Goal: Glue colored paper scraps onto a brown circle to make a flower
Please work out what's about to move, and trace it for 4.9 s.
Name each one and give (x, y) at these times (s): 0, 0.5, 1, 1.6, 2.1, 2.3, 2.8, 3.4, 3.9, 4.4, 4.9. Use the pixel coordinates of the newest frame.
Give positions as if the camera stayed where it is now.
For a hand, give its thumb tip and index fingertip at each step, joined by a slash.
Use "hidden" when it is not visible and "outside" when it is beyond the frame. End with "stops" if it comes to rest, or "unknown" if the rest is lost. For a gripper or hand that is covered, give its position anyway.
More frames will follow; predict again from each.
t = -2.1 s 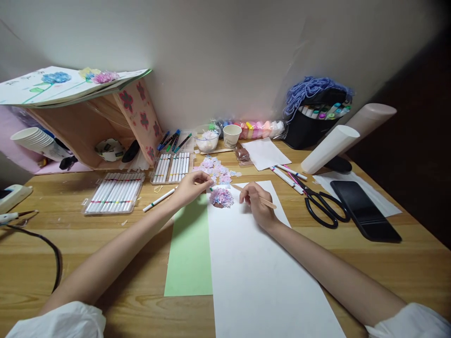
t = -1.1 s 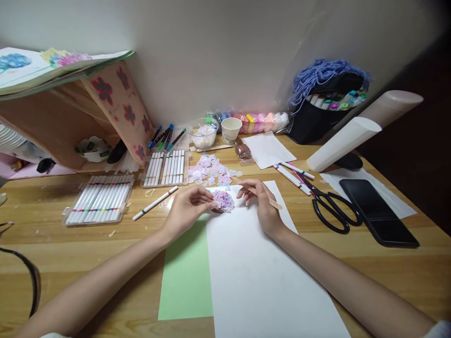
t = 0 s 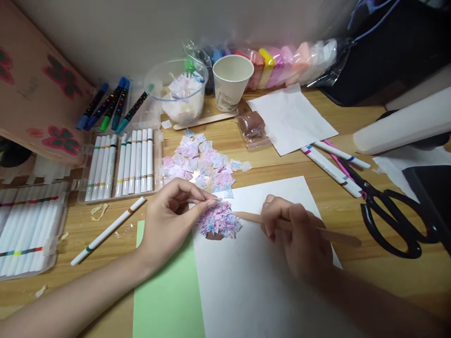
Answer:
wooden sculpting tool: (296, 228) (318, 229) (330, 228) (319, 222) (303, 216) (308, 217) (308, 221) (312, 221) (278, 193) (270, 187) (269, 191)
pastel paper scrap: (220, 201) (233, 205) (245, 198) (241, 203) (241, 208) (241, 209) (238, 208) hidden hidden hidden hidden
left hand: (215, 201)/(201, 202) (231, 205)/(217, 192) (245, 204)/(240, 188) (233, 200)/(241, 187) (241, 202)/(248, 195) (242, 205)/(250, 196) (189, 201)/(187, 223) (189, 229)/(185, 248) (194, 220)/(196, 228) (196, 221)/(195, 230) (191, 219)/(192, 229)
right hand: (296, 202)/(273, 239) (325, 200)/(292, 237) (343, 194)/(308, 236) (321, 192)/(294, 232) (299, 187)/(280, 227) (304, 188)/(283, 228) (304, 192)/(283, 233) (307, 194)/(287, 233) (259, 193)/(251, 196) (249, 191)/(255, 195) (250, 193)/(255, 198)

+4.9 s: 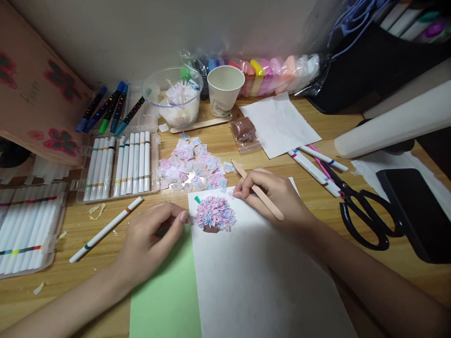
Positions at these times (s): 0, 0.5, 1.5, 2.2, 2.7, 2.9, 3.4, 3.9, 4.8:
wooden sculpting tool: (258, 191) (257, 201) (284, 186) (296, 208) (291, 210) (291, 209) (287, 216) (290, 217) (273, 195)
pale pink paper scrap: (232, 192) (230, 191) (242, 201) (235, 202) (235, 203) (236, 201) (236, 201) (236, 201) hidden
left hand: (186, 217)/(187, 226) (220, 191)/(220, 191) (244, 197)/(238, 202) (232, 195)/(228, 198) (237, 195)/(228, 198) (230, 186)/(223, 198) (216, 261)/(208, 278) (215, 260)/(208, 277) (183, 208)/(189, 208)
right hand: (241, 193)/(246, 198) (248, 200)/(249, 211) (287, 180)/(276, 188) (291, 185)/(273, 218) (280, 188)/(268, 220) (281, 189)/(268, 219) (277, 201)/(265, 227) (287, 201)/(266, 227) (301, 157)/(271, 195)

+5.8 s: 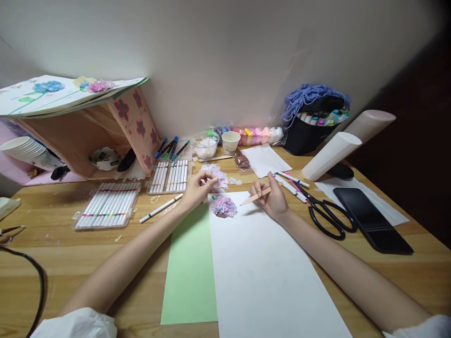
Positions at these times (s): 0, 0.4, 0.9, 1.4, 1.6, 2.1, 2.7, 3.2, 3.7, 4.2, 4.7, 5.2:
wooden sculpting tool: (259, 194) (258, 195) (256, 196) (258, 195) (258, 195) (262, 202) (254, 217) (254, 220) (254, 215) (254, 208) stops
pastel paper scrap: hidden (210, 179) (205, 174) (199, 171) (202, 174) (228, 220) (230, 217) (229, 217) (228, 214) (228, 214) hidden hidden
left hand: (217, 178)/(215, 181) (210, 179)/(211, 182) (204, 174)/(207, 172) (197, 173)/(200, 167) (202, 175)/(203, 172) (227, 221)/(227, 219) (227, 217)/(225, 216) (228, 215)/(224, 215) (219, 206)/(219, 208) (213, 196)/(214, 198) (220, 190)/(217, 190) (219, 186)/(215, 188)
right hand: (274, 170)/(263, 196) (272, 171)/(260, 198) (271, 171)/(259, 197) (264, 174)/(257, 198) (264, 174)/(257, 198) (264, 184)/(256, 206) (250, 205)/(249, 225) (250, 208)/(247, 227) (250, 202)/(247, 222) (253, 191)/(247, 214) (260, 187)/(252, 211) (262, 184)/(255, 211)

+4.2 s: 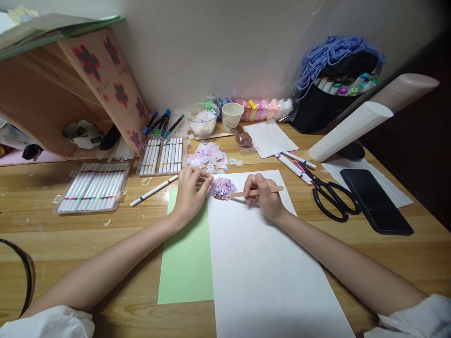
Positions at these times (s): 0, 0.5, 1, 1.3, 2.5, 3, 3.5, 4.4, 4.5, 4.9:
wooden sculpting tool: (256, 192) (261, 189) (259, 191) (259, 191) (258, 192) (261, 193) (262, 204) (267, 210) (266, 212) (263, 212)
pastel paper scrap: hidden hidden (217, 167) (212, 168) (213, 172) (214, 194) (231, 214) (237, 210) (236, 211) (233, 208)
left hand: (210, 178)/(211, 181) (219, 171)/(215, 172) (217, 167)/(213, 170) (209, 170)/(211, 165) (212, 169)/(210, 173) (214, 192)/(213, 196) (227, 216)/(228, 216) (230, 206)/(230, 206) (230, 206)/(230, 206) (226, 203)/(226, 202)
right hand: (257, 173)/(248, 197) (265, 168)/(254, 194) (268, 164)/(258, 194) (268, 164)/(257, 194) (266, 166)/(255, 194) (268, 169)/(255, 196) (265, 184)/(257, 210) (265, 193)/(258, 216) (263, 195)/(256, 217) (262, 197)/(253, 218)

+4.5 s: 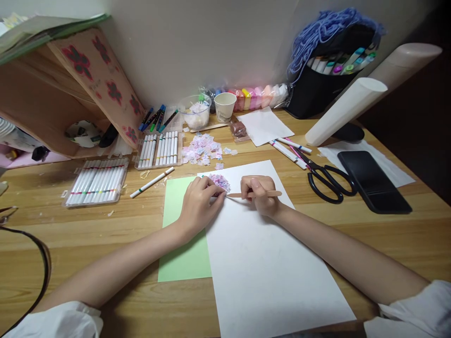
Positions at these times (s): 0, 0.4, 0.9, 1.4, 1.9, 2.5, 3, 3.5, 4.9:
wooden sculpting tool: (254, 194) (252, 195) (249, 194) (260, 171) (258, 171) (259, 174) (253, 188) (255, 191) (258, 173)
pastel paper scrap: hidden hidden hidden hidden (218, 160) (222, 199) (226, 196) (227, 195) hidden
left hand: (223, 192)/(224, 193) (218, 190)/(219, 189) (198, 180)/(199, 184) (203, 166)/(202, 168) (217, 156)/(214, 160) (219, 199)/(214, 199) (221, 200)/(220, 201) (222, 196)/(219, 197) (203, 162)/(201, 161)
right hand: (251, 179)/(246, 201) (249, 180)/(243, 201) (245, 178)/(242, 200) (267, 147)/(258, 174) (269, 145)/(257, 173) (267, 148)/(257, 178) (251, 170)/(246, 195) (252, 174)/(247, 198) (267, 148)/(258, 174)

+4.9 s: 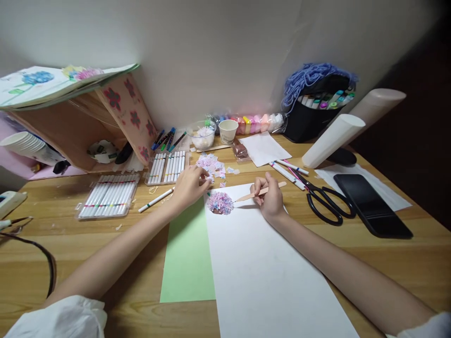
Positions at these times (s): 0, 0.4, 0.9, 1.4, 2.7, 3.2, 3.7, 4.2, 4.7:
wooden sculpting tool: (260, 192) (261, 192) (260, 192) (260, 193) (259, 193) (237, 223) (233, 227) stops
pastel paper scrap: hidden hidden (210, 181) (207, 178) (206, 183) (211, 214) stops
left hand: (209, 181)/(207, 179) (210, 178)/(208, 183) (210, 180)/(208, 183) (204, 177)/(204, 179) (207, 191)/(202, 188) (211, 216)/(209, 210) (209, 215)/(209, 212) (210, 211)/(209, 207) (210, 213)/(208, 204)
right hand: (267, 170)/(259, 194) (267, 170)/(260, 194) (267, 172)/(259, 194) (264, 173)/(259, 194) (264, 173)/(258, 195) (232, 214)/(230, 230) (229, 221)/(227, 233) (227, 220)/(226, 231) (225, 215)/(226, 228)

